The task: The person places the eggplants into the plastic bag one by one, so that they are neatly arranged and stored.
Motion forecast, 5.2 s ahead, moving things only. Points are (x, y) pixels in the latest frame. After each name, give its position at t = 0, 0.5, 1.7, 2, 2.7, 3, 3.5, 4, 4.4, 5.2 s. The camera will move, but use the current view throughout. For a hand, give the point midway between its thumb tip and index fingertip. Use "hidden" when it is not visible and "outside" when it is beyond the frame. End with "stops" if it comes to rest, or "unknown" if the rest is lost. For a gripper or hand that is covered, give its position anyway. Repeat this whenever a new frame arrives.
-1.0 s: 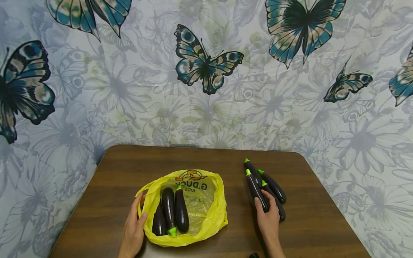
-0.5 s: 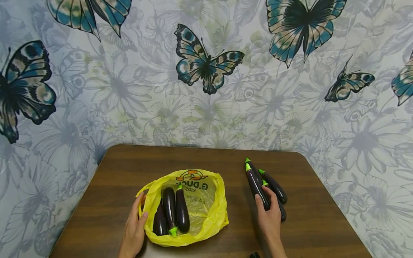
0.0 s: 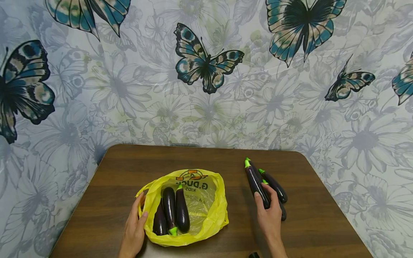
dark purple eggplant with green stem: (257, 185) (253, 186) (233, 188) (227, 190) (215, 195) (211, 195) (204, 197) (200, 199) (197, 200) (192, 205)
right hand: (261, 189) (256, 190) (234, 194) (228, 196) (215, 199) (210, 200) (204, 204) (199, 205) (196, 206) (190, 214)

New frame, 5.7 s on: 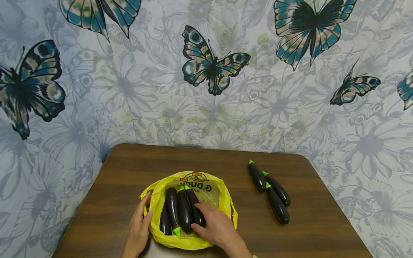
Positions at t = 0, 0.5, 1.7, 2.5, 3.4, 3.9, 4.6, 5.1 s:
right hand: (192, 217) (192, 216) (199, 204) (218, 199) (227, 202) (234, 200) (241, 200) (246, 200)

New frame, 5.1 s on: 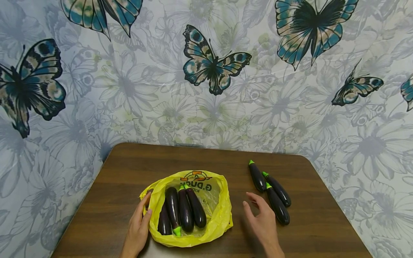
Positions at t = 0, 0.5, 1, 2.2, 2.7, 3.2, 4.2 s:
right hand: (246, 201) (250, 202) (258, 204) (280, 208) (285, 210) (291, 210) (288, 211)

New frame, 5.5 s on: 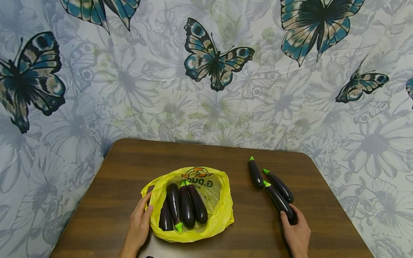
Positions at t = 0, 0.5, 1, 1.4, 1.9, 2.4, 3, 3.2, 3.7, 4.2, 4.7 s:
dark purple eggplant with green stem: (279, 201) (281, 200) (283, 197) (283, 194) (280, 191) (277, 190) (270, 190) (268, 190) (260, 191) (253, 191) (244, 193)
right hand: (289, 210) (291, 209) (291, 206) (290, 204) (288, 202) (286, 200) (278, 200) (276, 200) (268, 201) (261, 202) (252, 204)

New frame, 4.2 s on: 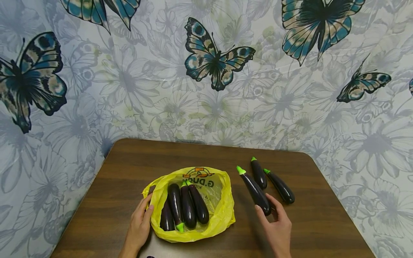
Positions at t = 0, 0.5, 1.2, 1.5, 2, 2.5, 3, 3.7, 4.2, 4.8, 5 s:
dark purple eggplant with green stem: (254, 191) (245, 193) (237, 195) (234, 196) (230, 196) (226, 196) (219, 196) (213, 199) (209, 199) (206, 197) (206, 197)
right hand: (262, 202) (254, 204) (244, 204) (240, 205) (237, 206) (233, 205) (225, 204) (217, 204) (211, 207) stops

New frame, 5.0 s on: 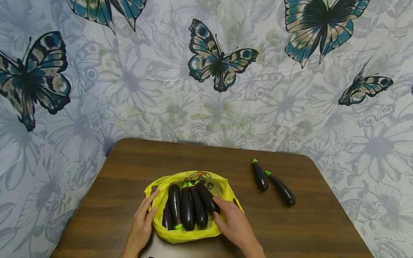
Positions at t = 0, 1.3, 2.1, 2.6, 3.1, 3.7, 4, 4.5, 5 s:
right hand: (213, 207) (210, 213) (212, 212) (215, 211) (217, 208) (225, 202) (231, 199) (240, 197) (252, 194)

